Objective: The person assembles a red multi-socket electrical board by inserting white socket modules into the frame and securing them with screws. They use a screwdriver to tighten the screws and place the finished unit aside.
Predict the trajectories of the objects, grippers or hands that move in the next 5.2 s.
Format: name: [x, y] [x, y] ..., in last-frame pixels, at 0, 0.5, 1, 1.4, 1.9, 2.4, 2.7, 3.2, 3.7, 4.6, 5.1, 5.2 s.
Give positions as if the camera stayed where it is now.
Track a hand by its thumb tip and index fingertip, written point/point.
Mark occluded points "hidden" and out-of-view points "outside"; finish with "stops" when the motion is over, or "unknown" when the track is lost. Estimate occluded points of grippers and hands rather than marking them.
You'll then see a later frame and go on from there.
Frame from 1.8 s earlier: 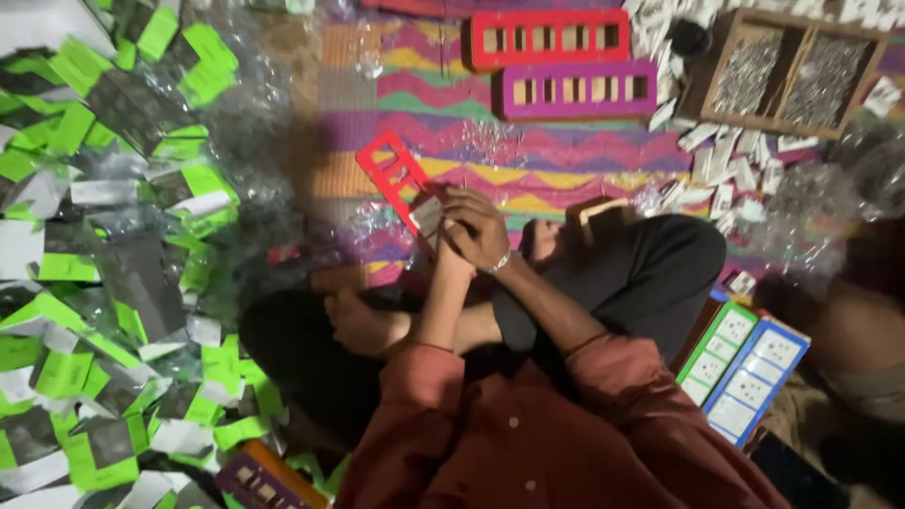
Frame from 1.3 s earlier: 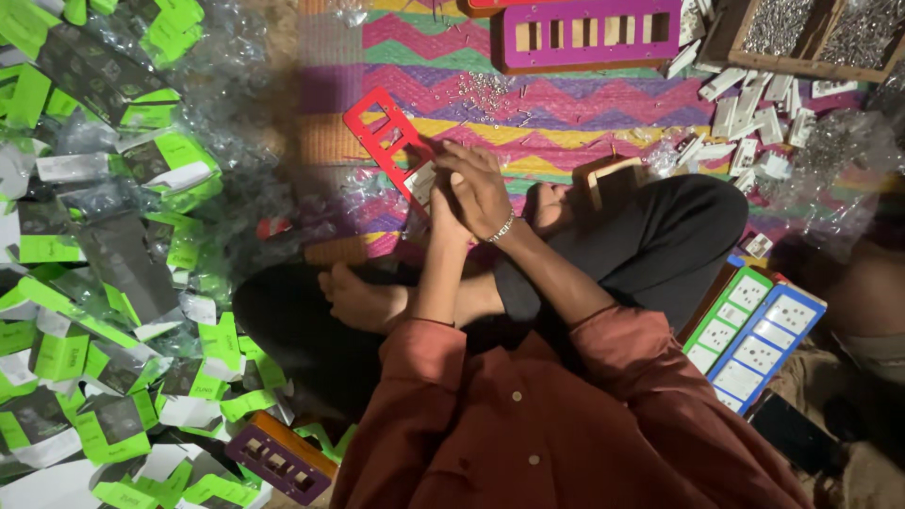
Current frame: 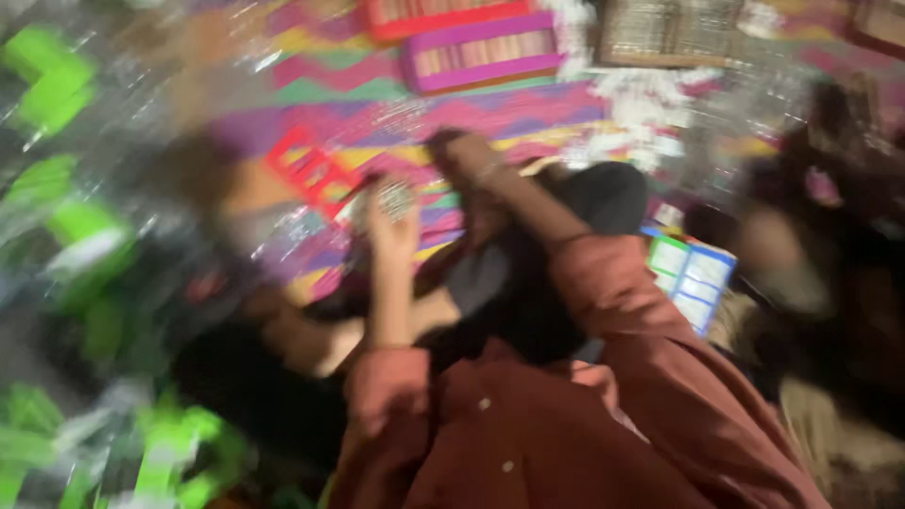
handful of small silver screws: [394, 199] [367, 202] [362, 203] [362, 202] [362, 203] [362, 204] [362, 204] [361, 206] [364, 205] [360, 211] stops
left hand: [371, 177]/[383, 169] [349, 174]/[364, 167] [344, 174]/[357, 173] [341, 177]/[358, 177] [341, 178]/[359, 176] [341, 180]/[358, 177] [340, 180]/[358, 176] [347, 180]/[358, 178] [349, 177]/[361, 176] [344, 182]/[357, 188] stops
right hand: [426, 163]/[418, 152] [411, 165]/[397, 153] [409, 166]/[402, 146] [404, 163]/[402, 151] [404, 156]/[402, 147] [409, 146]/[406, 146] [411, 168]/[411, 153] [412, 158]/[414, 152] [412, 164]/[410, 151] [408, 149]/[411, 147] stops

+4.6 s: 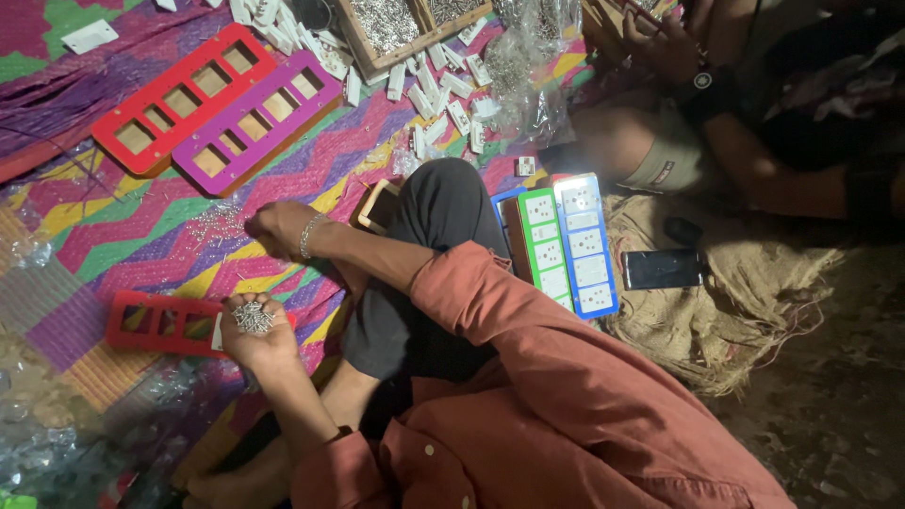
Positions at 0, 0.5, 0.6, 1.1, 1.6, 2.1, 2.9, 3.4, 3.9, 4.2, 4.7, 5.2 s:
handful of small silver screws: [252, 318] [251, 320] [251, 320] [253, 319] [253, 319] [254, 317] [272, 304] [273, 301] [273, 302] [271, 300] [303, 283] hidden
left hand: [220, 302]/[234, 300] [225, 301]/[234, 300] [226, 301]/[236, 300] [223, 303]/[237, 305] [224, 304]/[238, 303] [223, 304]/[236, 300] [239, 289]/[246, 273] [242, 286]/[251, 273] [243, 285]/[253, 272] [239, 287]/[250, 269] [291, 286]/[300, 268] [325, 293]/[292, 264]
right hand: [253, 243]/[255, 239] [254, 247]/[252, 238] [252, 249]/[253, 239] [255, 247]/[254, 237] [270, 257]/[260, 245] [278, 253]/[278, 247] [279, 281]/[267, 275] [273, 269]/[266, 276] [274, 274]/[267, 283] [262, 226]/[256, 235] [292, 257]/[268, 268] [264, 260]/[256, 280]

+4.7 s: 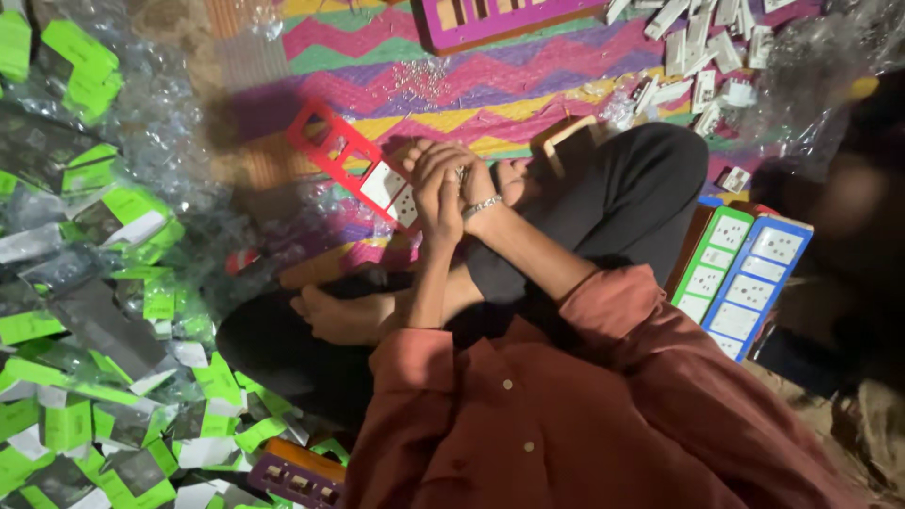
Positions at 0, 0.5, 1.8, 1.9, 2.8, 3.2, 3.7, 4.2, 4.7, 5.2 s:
red socket board faceplate: [361, 168] [361, 168] [363, 160] [363, 157] [381, 127] [389, 131] [414, 137] [419, 133] [399, 138] [387, 149]
handful of small silver screws: [458, 175] hidden hidden hidden hidden [489, 104] stops
left hand: [450, 173]/[463, 160] [476, 196]/[461, 153] [436, 174]/[366, 146] [438, 175]/[368, 145] [443, 164]/[376, 131] [451, 165]/[387, 126] [461, 171]/[419, 121] [462, 174]/[431, 124] [443, 165]/[413, 149] [402, 174]/[387, 146]
right hand: [451, 145]/[428, 144] [432, 134]/[420, 150] [474, 49]/[467, 63] [468, 58]/[466, 58] [487, 66]/[486, 64] [478, 81]/[478, 76] [443, 150]/[441, 139] [443, 146]/[453, 131] [453, 104]/[452, 109] [434, 91]/[432, 87]

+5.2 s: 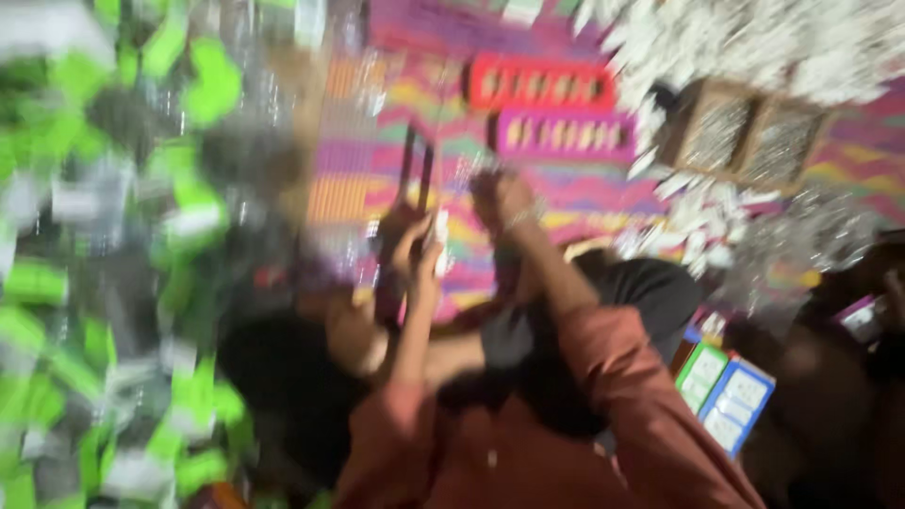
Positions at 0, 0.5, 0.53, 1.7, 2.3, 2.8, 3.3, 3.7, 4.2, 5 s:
red socket board faceplate: [428, 219] [435, 210] [435, 209] [443, 209] [440, 211] [443, 212] [441, 212] [445, 213] [435, 214] [449, 201]
right hand: [477, 187]/[475, 183] [460, 193]/[464, 186] [460, 194]/[463, 186] [448, 214]/[448, 209] [444, 219]/[444, 212] [449, 221]/[448, 216] [448, 220]/[447, 216] [447, 212]/[449, 215] [440, 214]/[443, 212] [457, 211]/[456, 214]

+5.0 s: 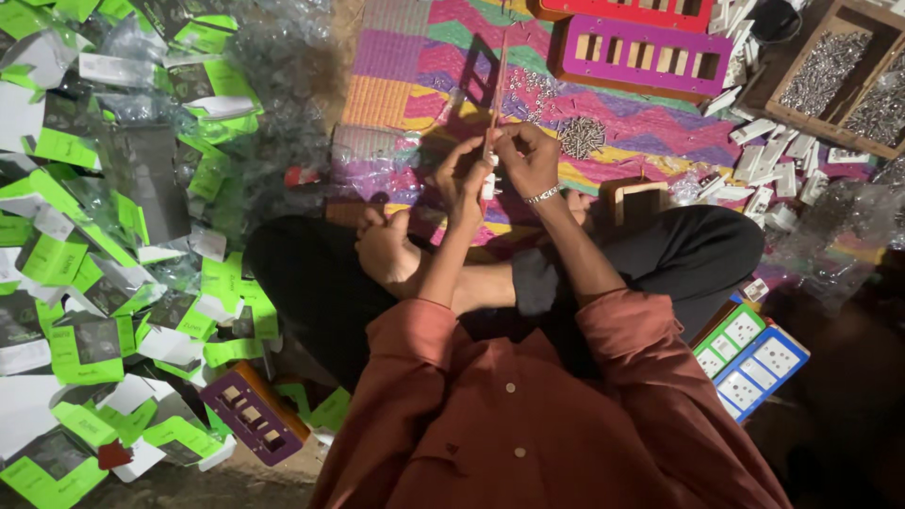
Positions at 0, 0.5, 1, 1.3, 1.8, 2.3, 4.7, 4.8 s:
red socket board faceplate: [495, 120] [494, 129] [500, 132] [496, 131] [495, 132] [516, 124] [495, 147] [496, 152]
left hand: [486, 163]/[486, 143] [491, 163]/[488, 141] [501, 164]/[495, 143] [497, 163]/[492, 142] [494, 164]/[491, 142] [514, 177]/[488, 115] [499, 192]/[472, 137] [500, 196]/[473, 139]
right hand: [502, 133]/[500, 137] [510, 128]/[503, 135] [513, 130]/[508, 136] [514, 134]/[508, 135] [505, 138]/[503, 137] [533, 119]/[535, 107] unknown

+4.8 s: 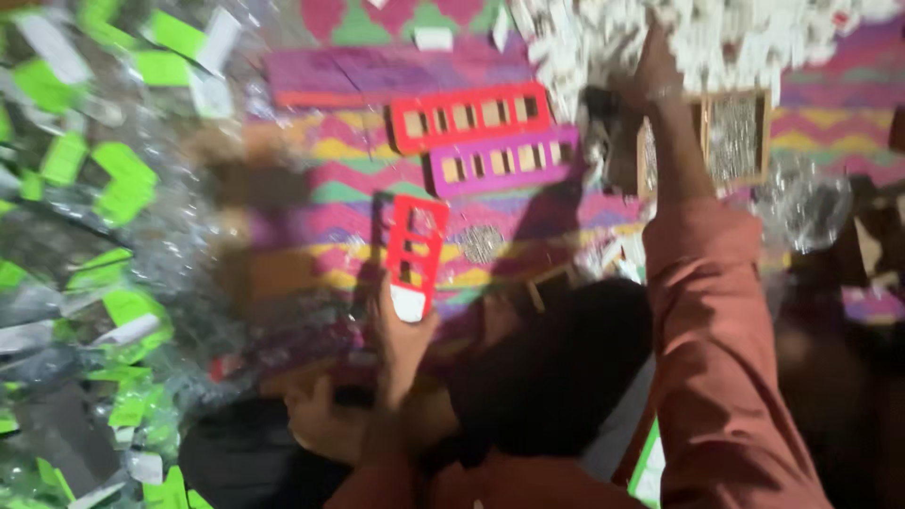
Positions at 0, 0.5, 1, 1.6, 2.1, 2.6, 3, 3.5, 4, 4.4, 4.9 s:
red socket board faceplate: [413, 271] [409, 257] [452, 282] [369, 241] [389, 244] [413, 240] [439, 246] [442, 252] [446, 259] [440, 267] [421, 261]
white socket module: hidden [530, 114] [454, 283] [369, 246] [388, 247] [412, 243] [443, 249] [446, 256] [450, 263] [449, 273] [426, 264]
left hand: [431, 308]/[386, 269] [432, 289]/[380, 257] [448, 316]/[431, 257] [404, 277]/[352, 258] [418, 280]/[365, 257] [436, 280]/[385, 253] [454, 293]/[418, 253] [453, 297]/[425, 257] [450, 298]/[431, 260] [445, 301]/[429, 265] [436, 302]/[404, 260]
right hand: [614, 64]/[645, 9] [543, 115]/[542, 101] [447, 270]/[444, 261] [463, 220]/[462, 209] [465, 228]/[459, 217] [484, 211]/[484, 212] [462, 227]/[458, 229] [451, 243]/[447, 240] [445, 255]/[444, 245] [442, 261]/[444, 256] [449, 227]/[461, 223]

